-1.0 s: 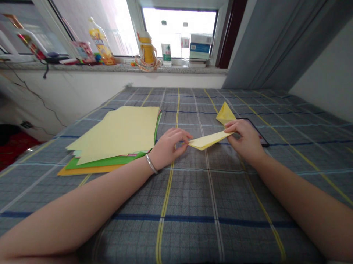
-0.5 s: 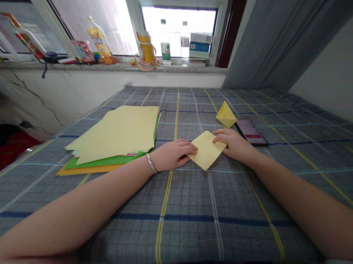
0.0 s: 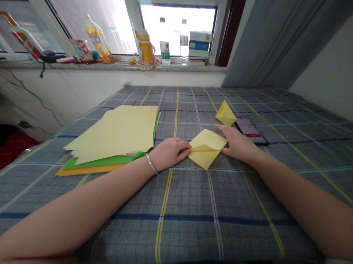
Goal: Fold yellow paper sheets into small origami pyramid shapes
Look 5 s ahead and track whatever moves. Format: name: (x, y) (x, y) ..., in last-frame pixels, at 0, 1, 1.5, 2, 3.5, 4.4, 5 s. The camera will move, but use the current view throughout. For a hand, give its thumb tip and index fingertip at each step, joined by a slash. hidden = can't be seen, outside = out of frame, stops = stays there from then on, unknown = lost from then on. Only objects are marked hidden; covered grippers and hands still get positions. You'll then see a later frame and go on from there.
pale yellow partly folded paper sheet: (207, 149) (202, 139) (201, 142) (199, 139) stops
left hand: (190, 151)/(190, 151) (186, 143)/(185, 133) (189, 146)/(188, 136) (189, 147)/(189, 136) (187, 141)/(180, 120) (194, 158)/(196, 158) (194, 158)/(201, 157)
right hand: (220, 146)/(215, 126) (213, 161)/(196, 154) (217, 162)/(205, 162) (205, 151)/(211, 156) (204, 145)/(208, 146) (208, 144)/(212, 147) (208, 144)/(212, 146)

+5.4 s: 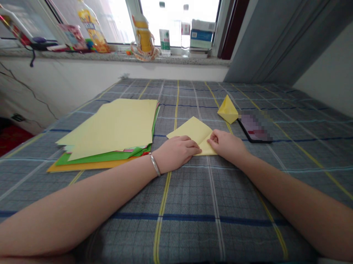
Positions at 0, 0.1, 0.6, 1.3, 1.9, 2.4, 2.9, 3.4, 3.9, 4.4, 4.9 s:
left hand: (194, 155)/(201, 154) (194, 155)/(201, 154) (194, 156)/(200, 154) (184, 157)/(192, 161) (189, 156)/(197, 157) (192, 162)/(198, 159) (190, 159)/(195, 160) (186, 156)/(189, 161) (183, 154)/(186, 162) (194, 158)/(194, 154) (199, 150)/(193, 150)
right hand: (210, 140)/(213, 142) (210, 140)/(212, 142) (203, 147)/(201, 150) (204, 148)/(202, 150) (203, 148)/(202, 149) (201, 153)/(204, 147) (205, 156)/(212, 148) (220, 156)/(229, 150) (231, 157)/(237, 150) (205, 155)/(204, 155) (201, 148)/(202, 151)

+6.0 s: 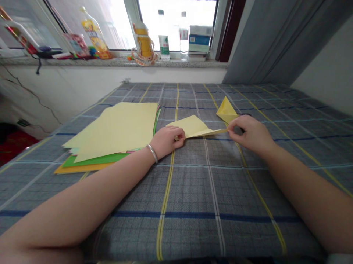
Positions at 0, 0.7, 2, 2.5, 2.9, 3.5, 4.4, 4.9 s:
left hand: (183, 139)/(184, 140) (198, 149)/(195, 147) (191, 149)/(189, 145) (187, 142)/(184, 142) (186, 143)/(190, 139) (178, 127)/(183, 127) (184, 129)/(183, 126) (178, 128)/(174, 118)
right hand: (229, 132)/(228, 132) (201, 149)/(204, 150) (215, 146)/(216, 147) (221, 143)/(222, 144) (210, 154)/(209, 155) (214, 140)/(218, 118) (215, 133)/(213, 130) (217, 139)/(213, 136)

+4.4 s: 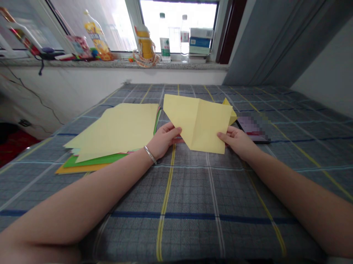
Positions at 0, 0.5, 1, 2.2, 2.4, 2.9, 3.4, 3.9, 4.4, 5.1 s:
pale yellow partly folded paper sheet: (199, 125) (198, 134) (200, 143) (201, 144) (200, 143) (201, 145) (201, 143) stops
left hand: (184, 130)/(183, 127) (178, 129)/(174, 119) (179, 135)/(169, 113) (192, 157)/(193, 159) (189, 153)/(193, 154) (193, 159)/(201, 153) (195, 153)/(202, 143) (191, 162)/(198, 141) (196, 156)/(195, 137) (193, 162)/(195, 136)
right hand: (215, 134)/(213, 132) (217, 141)/(213, 137) (217, 149)/(215, 143) (226, 152)/(212, 143) (226, 153)/(210, 145) (221, 158)/(212, 163) (215, 152)/(214, 156) (206, 144)/(210, 147) (204, 143)/(208, 146) (203, 143)/(206, 143)

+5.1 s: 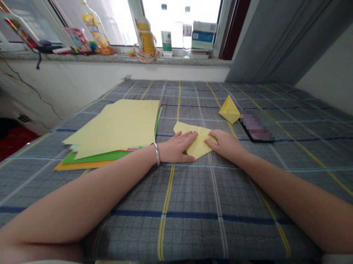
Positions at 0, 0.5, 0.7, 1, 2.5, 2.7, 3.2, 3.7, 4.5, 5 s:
left hand: (194, 160)/(197, 134) (196, 154)/(199, 138) (198, 152)/(199, 138) (197, 151)/(198, 140) (195, 157)/(201, 140) (195, 159)/(201, 139) (194, 160)/(202, 139) (194, 160)/(202, 139) (195, 160)/(203, 139) (195, 161)/(198, 139)
right hand: (205, 141)/(208, 141) (206, 141)/(209, 140) (205, 141)/(209, 140) (205, 141)/(209, 138) (206, 161)/(196, 161) (206, 161)/(196, 161) (210, 160)/(204, 160) unknown

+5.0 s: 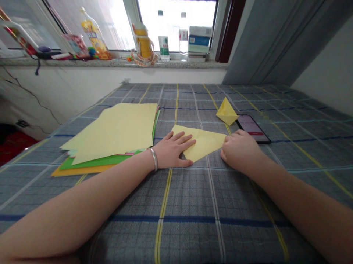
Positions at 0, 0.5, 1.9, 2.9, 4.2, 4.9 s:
pale yellow partly folded paper sheet: (199, 142) (198, 141) (198, 138) (197, 135) (202, 138) (200, 136)
left hand: (193, 164)/(196, 141) (193, 164)/(195, 140) (200, 153)/(195, 154) (192, 147)/(191, 148) (193, 150)/(191, 152) (190, 144)/(188, 147)
right hand: (221, 148)/(227, 151) (203, 159)/(196, 158) (205, 149)/(204, 152) (224, 135)/(223, 136) (211, 149)/(210, 151) (215, 145)/(214, 148)

